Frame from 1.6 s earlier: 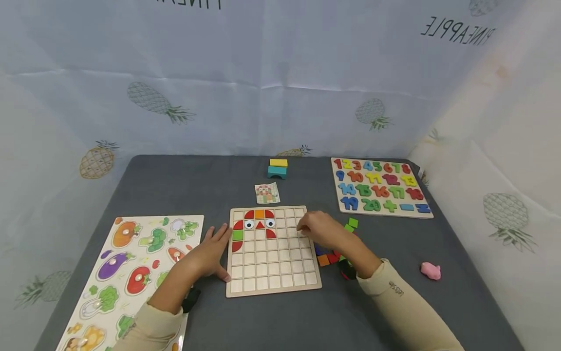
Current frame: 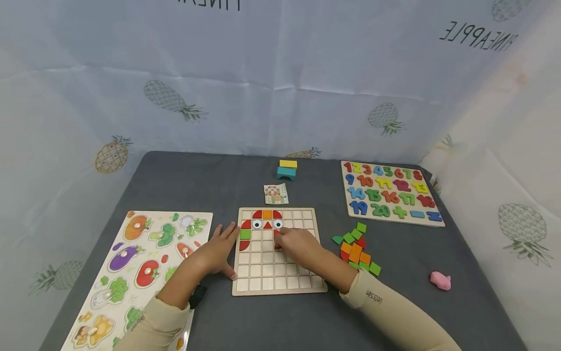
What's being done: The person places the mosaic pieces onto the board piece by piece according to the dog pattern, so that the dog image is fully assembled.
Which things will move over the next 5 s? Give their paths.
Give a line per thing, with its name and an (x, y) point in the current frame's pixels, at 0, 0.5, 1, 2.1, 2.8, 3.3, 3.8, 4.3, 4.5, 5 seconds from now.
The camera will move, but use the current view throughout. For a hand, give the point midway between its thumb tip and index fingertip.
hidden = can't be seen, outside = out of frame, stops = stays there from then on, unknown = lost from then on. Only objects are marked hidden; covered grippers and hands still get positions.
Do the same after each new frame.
red quarter-circle tile: (361, 243) (361, 243) (361, 243) (360, 242) (276, 228) (254, 233) stops
right hand: (279, 249) (277, 250) (279, 250) (358, 245) (275, 234) (252, 235) (252, 237) (253, 239) (253, 239) (318, 247)

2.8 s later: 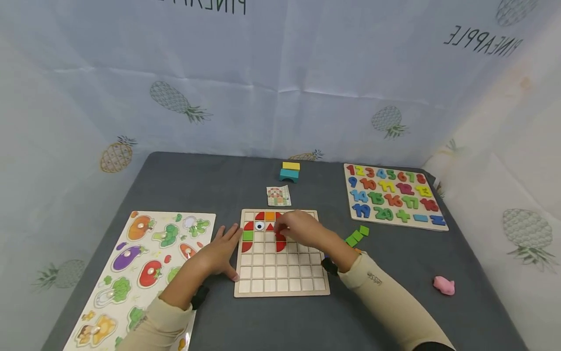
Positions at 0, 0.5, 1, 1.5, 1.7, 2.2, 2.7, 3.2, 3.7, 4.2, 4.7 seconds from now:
red quarter-circle tile: (280, 230) (257, 234) stops
red quarter-circle tile: (347, 259) (347, 259) (347, 259) (347, 259) (347, 259) (347, 259) (345, 263) (345, 260) (284, 253) (261, 249) (259, 246)
right hand: (278, 236) (255, 236) (255, 238) (256, 240) (256, 241) (322, 250) (344, 265) (343, 268) (282, 258) (259, 254) (259, 250)

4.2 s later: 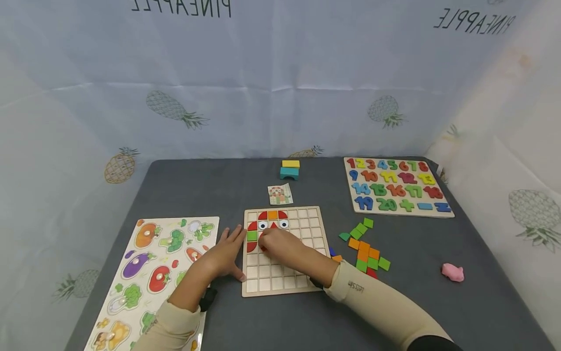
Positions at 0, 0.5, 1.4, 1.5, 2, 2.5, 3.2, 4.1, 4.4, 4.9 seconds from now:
orange square tile: (337, 258) (337, 258) (337, 261) (336, 260) (300, 252) (274, 245) stops
light green square tile: (355, 233) (355, 233) (355, 233) (355, 233) (355, 233) (355, 233) hidden (352, 233) (304, 245) (274, 259)
right hand: (263, 252) (263, 249) (338, 265) (340, 266) (300, 257) (274, 248) (327, 235) (351, 236) (303, 248) (273, 264)

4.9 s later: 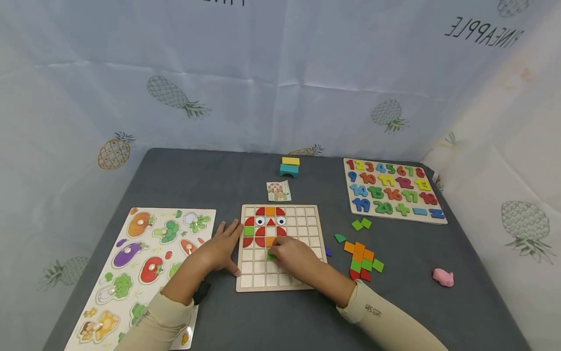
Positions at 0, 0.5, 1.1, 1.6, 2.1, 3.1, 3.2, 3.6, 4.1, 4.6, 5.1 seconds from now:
light green square tile: (358, 225) (358, 225) (356, 225) (345, 229) (272, 268) stops
light green square tile: (366, 223) (366, 223) (366, 223) (366, 223) (366, 223) (366, 223) (366, 223) (362, 225) (339, 230) (272, 282) (270, 279)
right hand: (270, 260) (272, 260) (356, 230) (345, 234) (271, 276) (272, 277) unknown

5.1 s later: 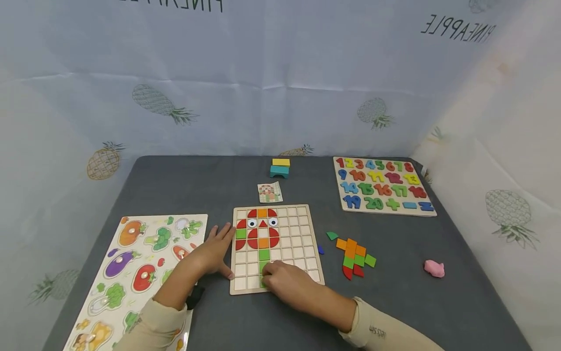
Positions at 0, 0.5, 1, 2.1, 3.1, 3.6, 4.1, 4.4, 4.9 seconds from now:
orange square tile: (341, 244) (333, 243) (324, 243) (276, 253) stops
orange square tile: (352, 244) hidden hidden hidden (285, 262) (276, 266) stops
orange square tile: (350, 253) (350, 253) (350, 253) (350, 253) (350, 253) (350, 253) (349, 253) (349, 253) (314, 249)
right hand: (265, 288) (327, 249) (322, 249) (324, 243) (284, 261) (273, 267) (320, 249) (348, 257) (313, 251)

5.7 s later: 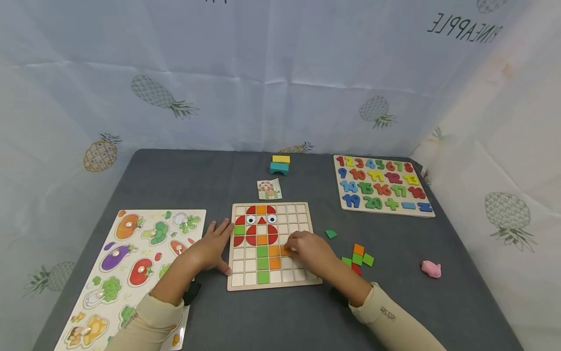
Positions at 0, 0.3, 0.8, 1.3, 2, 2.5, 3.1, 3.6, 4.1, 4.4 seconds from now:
orange square tile: (359, 250) (357, 249) (356, 249) (301, 260) (286, 264) stops
dark green quarter-circle tile: (330, 234) (330, 234) (330, 234) (330, 234) (330, 234) (326, 234) (303, 247) (296, 251) stops
right hand: (288, 252) (326, 243) (354, 254) (300, 259) (283, 268) (323, 236) (302, 246) (293, 251) (325, 249) (350, 261)

